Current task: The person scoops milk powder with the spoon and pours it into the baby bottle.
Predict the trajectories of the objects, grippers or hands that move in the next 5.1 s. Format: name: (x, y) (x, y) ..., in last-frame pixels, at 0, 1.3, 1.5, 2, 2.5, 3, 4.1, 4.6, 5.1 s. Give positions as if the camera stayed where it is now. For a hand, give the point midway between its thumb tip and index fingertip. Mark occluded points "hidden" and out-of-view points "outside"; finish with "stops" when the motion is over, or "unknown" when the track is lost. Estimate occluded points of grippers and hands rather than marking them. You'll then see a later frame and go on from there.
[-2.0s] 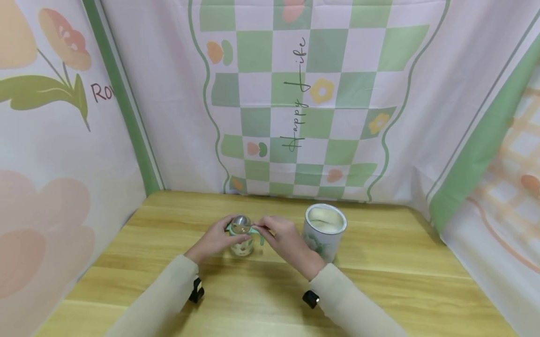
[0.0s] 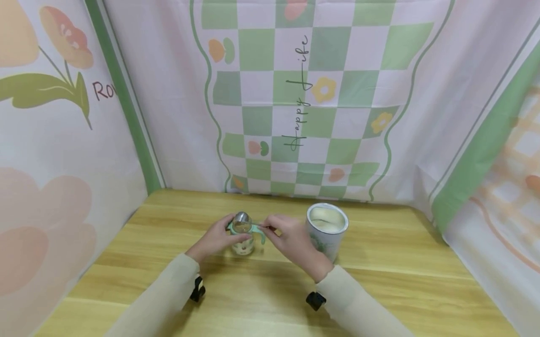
metal measuring spoon: (254, 225) (268, 207) (273, 206) (290, 205) (307, 204) (325, 204) (337, 217) (335, 221) (330, 223)
left hand: (259, 224) (259, 224) (259, 225) (260, 225) (262, 223) (284, 213) (328, 218) (341, 221) (339, 220)
right hand: (271, 229) (294, 203) (301, 200) (318, 198) (337, 198) (355, 198) (359, 212) (351, 216) (345, 222)

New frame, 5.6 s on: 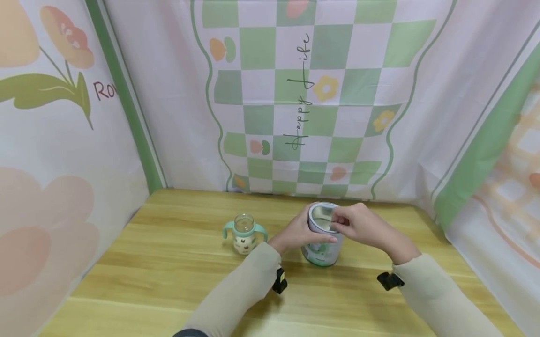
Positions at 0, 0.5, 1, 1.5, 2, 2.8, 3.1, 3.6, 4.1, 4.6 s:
metal measuring spoon: (330, 221) (326, 221) (331, 219) (332, 217) (333, 216) (335, 216) (335, 214) (338, 210) (336, 207) (329, 206)
left hand: (342, 220) (342, 221) (341, 220) (341, 220) (340, 220) (340, 221) (340, 220) (340, 220) (342, 223) (326, 216)
right hand: (343, 227) (338, 224) (346, 214) (353, 210) (355, 210) (362, 208) (363, 208) (366, 204) (364, 201) (358, 199)

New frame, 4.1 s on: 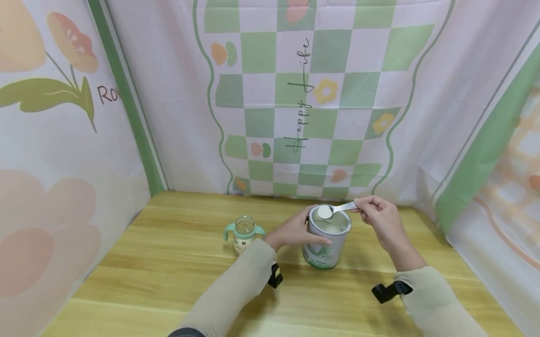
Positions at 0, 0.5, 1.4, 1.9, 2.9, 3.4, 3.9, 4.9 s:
metal measuring spoon: (337, 209) (329, 207) (302, 205) (283, 205) (259, 212) (257, 215) (255, 220) (256, 227)
left hand: (342, 225) (327, 217) (296, 212) (275, 212) (261, 226) stops
right hand: (364, 203) (358, 201) (330, 197) (312, 198) (286, 207) (280, 213) (274, 221) (275, 233)

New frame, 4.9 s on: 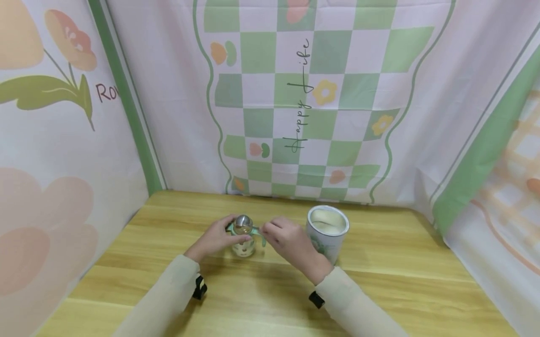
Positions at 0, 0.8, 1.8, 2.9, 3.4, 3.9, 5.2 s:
metal measuring spoon: (254, 227) (254, 226) (258, 216) (287, 209) (311, 205) (329, 207) (339, 222)
left hand: (258, 226) (258, 226) (259, 227) (261, 225) (275, 217) (289, 216) (342, 227)
right hand: (273, 233) (274, 232) (285, 213) (316, 200) (341, 197) (359, 198) (359, 213)

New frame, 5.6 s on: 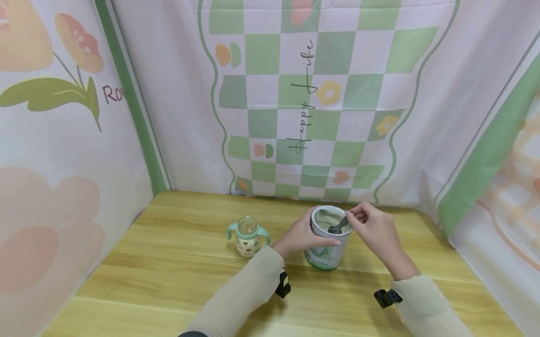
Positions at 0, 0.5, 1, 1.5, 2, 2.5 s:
left hand: (345, 225) (344, 225) (343, 225) (344, 225) (338, 220) (331, 221)

